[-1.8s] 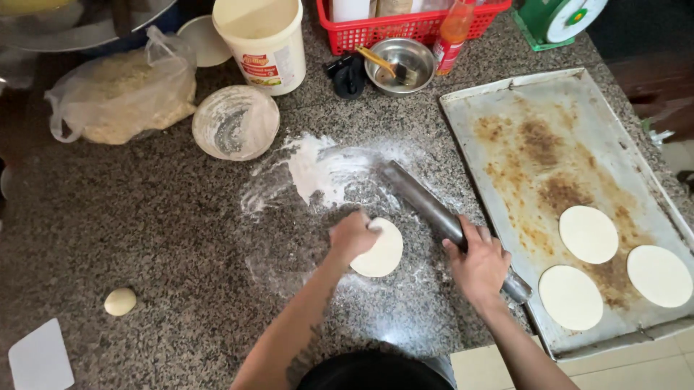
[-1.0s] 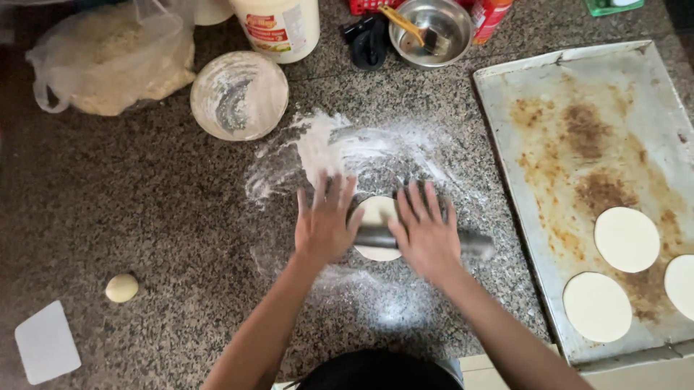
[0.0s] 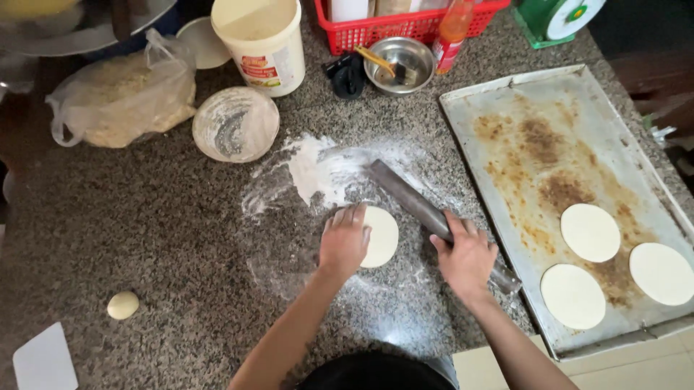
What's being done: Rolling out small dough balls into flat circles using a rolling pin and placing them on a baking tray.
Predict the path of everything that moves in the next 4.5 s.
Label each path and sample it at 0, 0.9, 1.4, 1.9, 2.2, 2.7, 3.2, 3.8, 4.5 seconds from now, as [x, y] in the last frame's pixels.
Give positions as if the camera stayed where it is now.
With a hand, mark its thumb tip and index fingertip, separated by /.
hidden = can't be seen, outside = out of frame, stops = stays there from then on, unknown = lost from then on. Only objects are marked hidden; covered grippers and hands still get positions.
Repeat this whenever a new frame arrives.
dark metal rolling pin: [445, 226] [386, 250] [383, 243] [384, 247] [410, 255] [449, 215] [393, 256] [386, 236] [394, 266]
flat dough disc: [372, 236] [367, 236] [367, 236] [367, 236] [367, 236] [383, 251] [370, 239] stops
left hand: [368, 230]/[362, 204] [350, 242]/[338, 221] [354, 250]/[350, 221] [356, 262]/[352, 229] [346, 267]/[347, 236] [401, 243]/[389, 235] [350, 258]/[346, 234] [356, 220]/[347, 196] [361, 294]/[364, 257]
right hand: [434, 241]/[445, 217] [382, 251]/[388, 220] [375, 246]/[386, 212] [376, 247]/[381, 213] [412, 259]/[405, 235] [439, 231]/[450, 206] [395, 273]/[388, 250] [382, 219]/[395, 191] [392, 278]/[385, 245]

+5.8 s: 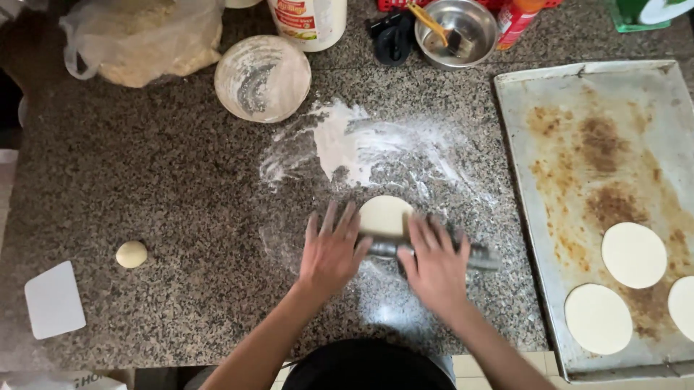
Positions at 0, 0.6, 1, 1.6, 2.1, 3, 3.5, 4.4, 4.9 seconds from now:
dark metal rolling pin: [404, 251] [403, 238] [396, 248] [466, 218] [415, 232] [379, 218] [387, 211] [302, 209] [303, 202]
flat dough disc: [386, 225] [386, 225] [386, 225] [387, 239] [371, 221] [371, 221] [371, 221] [369, 238] [382, 245]
left hand: [370, 240]/[358, 214] [373, 225]/[369, 198] [366, 260]/[368, 225] [390, 221]/[373, 212] [354, 237]/[345, 207] [344, 175]/[335, 145] [361, 180]/[344, 145] [296, 238]/[278, 209] [387, 233]/[381, 231]
right hand: [399, 248]/[406, 220] [397, 227]/[409, 198] [385, 256]/[403, 216] [455, 239]/[471, 212] [409, 250]/[411, 225] [379, 181]/[395, 155] [384, 178]/[401, 148] [383, 215]/[387, 197] [405, 230]/[414, 218]

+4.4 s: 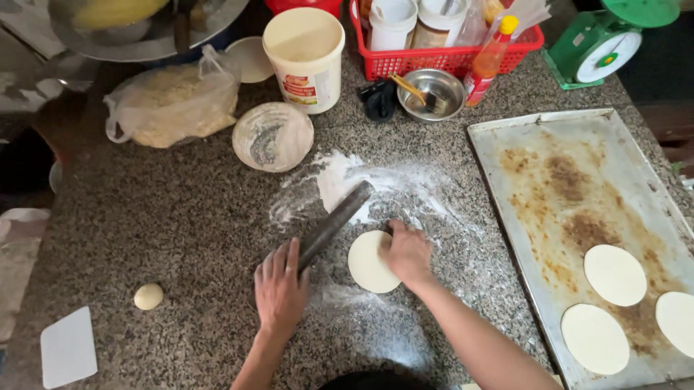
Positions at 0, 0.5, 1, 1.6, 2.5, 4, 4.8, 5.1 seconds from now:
dark metal rolling pin: [310, 245] [311, 238] [311, 238] [311, 238] [311, 238] [355, 236] [460, 232] [450, 231]
flat dough disc: [375, 261] [387, 267] [449, 267] [554, 252] [570, 233] [552, 248] stops
small piece of dough: [147, 296] [147, 296] [147, 296] hidden hidden [196, 282] [355, 228] [352, 243]
left hand: [308, 266]/[292, 239] [391, 259]/[386, 258] [438, 235]/[419, 224] [557, 236]/[542, 225] [511, 237]/[514, 223] [184, 265]/[193, 258] [365, 224]/[353, 216] [413, 224]/[400, 212]
right hand: [386, 241]/[389, 226] [407, 253]/[414, 243] [481, 237]/[441, 241] [563, 249]/[556, 253] [541, 236]/[552, 209] [352, 245]/[341, 228] [454, 245]/[477, 239] [451, 247]/[472, 244]

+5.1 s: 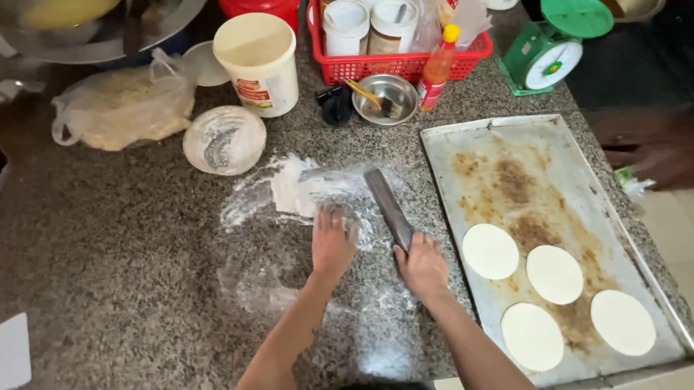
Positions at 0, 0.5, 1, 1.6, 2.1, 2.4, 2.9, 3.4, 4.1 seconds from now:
dark metal rolling pin: [401, 233] [405, 224] [404, 221] [401, 214] stops
small piece of dough: [300, 244] [293, 267] [304, 256] [307, 259] [332, 260] [332, 261] [331, 262] [335, 263] hidden
left hand: [354, 225]/[342, 213] [281, 250]/[299, 251] [290, 237]/[312, 243] [293, 225]/[311, 245] [353, 256]/[333, 232] [363, 224]/[349, 202] [319, 175]/[297, 159] [343, 263]/[336, 242] [371, 228]/[355, 213]
right hand: [393, 248]/[415, 245] [395, 241]/[416, 235] [395, 238]/[417, 235] [394, 231]/[415, 228] stops

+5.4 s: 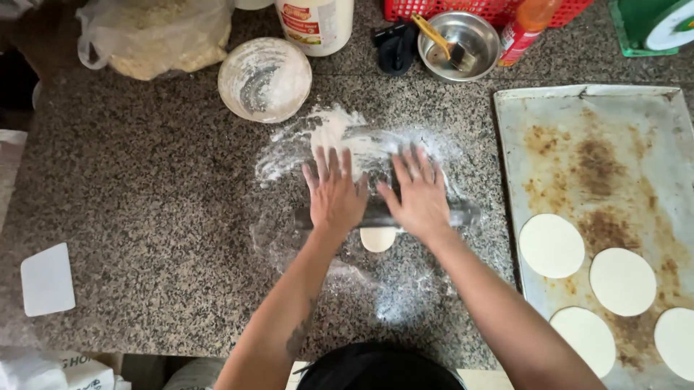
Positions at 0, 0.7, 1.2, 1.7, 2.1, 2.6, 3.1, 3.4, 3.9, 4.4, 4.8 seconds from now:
dark metal rolling pin: [388, 217] [447, 209] [445, 211] [404, 254] [398, 219] [399, 257] [453, 225] [450, 222] [393, 247] [395, 231] [426, 246]
small piece of dough: [377, 233] [384, 239] [354, 223] [381, 236] [381, 236] [381, 236] [381, 243] [393, 246] [375, 235] stops
left hand: [366, 175]/[346, 149] [391, 238]/[387, 213] [371, 239]/[366, 216] [367, 259]/[363, 229] [374, 183]/[352, 149] [364, 270]/[367, 234] [385, 238]/[375, 212] [388, 243]/[381, 238] [359, 236]/[344, 216] [365, 214]/[357, 186] [351, 245]/[346, 214]
right hand: [373, 184]/[392, 156] [437, 223]/[450, 199] [433, 226]/[452, 205] [399, 268]/[400, 244] [385, 184]/[409, 160] [383, 266]/[395, 236] [438, 237]/[454, 213] [435, 234]/[450, 210] [380, 246]/[387, 217] [374, 221]/[396, 184] [420, 259]/[419, 233]

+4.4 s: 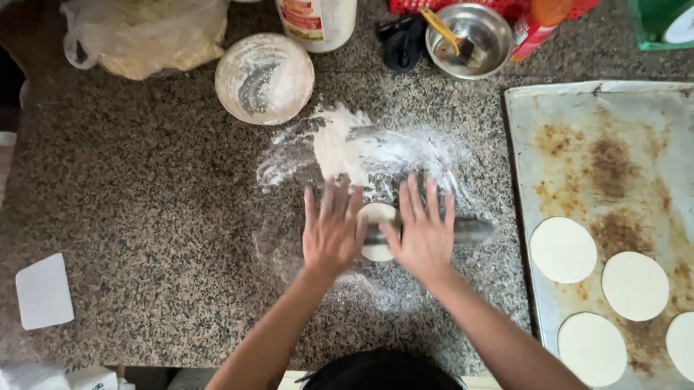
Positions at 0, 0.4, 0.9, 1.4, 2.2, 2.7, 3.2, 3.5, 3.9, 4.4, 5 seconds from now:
dark metal rolling pin: [399, 232] [430, 246] [461, 217] [399, 248] [398, 256] [471, 216] [457, 213] [419, 233] [404, 230] [404, 243] [468, 227]
small piece of dough: [377, 232] [377, 232] [404, 247] [381, 226] [381, 226] [386, 239] [384, 224] [387, 230] [387, 230] [387, 230] [391, 241]
left hand: [368, 215]/[359, 185] [353, 246]/[349, 215] [402, 241]/[394, 232] [363, 242]/[350, 219] [365, 281]/[373, 247] [397, 227]/[383, 215] [388, 240]/[383, 211] [371, 255]/[372, 226] [374, 196]/[360, 164] [376, 238]/[370, 201] [394, 225]/[379, 201]
right hand: [377, 222]/[400, 184] [424, 259]/[423, 232] [445, 234]/[462, 206] [389, 251]/[397, 221] [409, 267]/[393, 233] [458, 229]/[477, 205] [445, 228]/[465, 208] [414, 250]/[419, 222] [398, 207]/[413, 182] [389, 238]/[413, 200] [457, 241]/[475, 215]

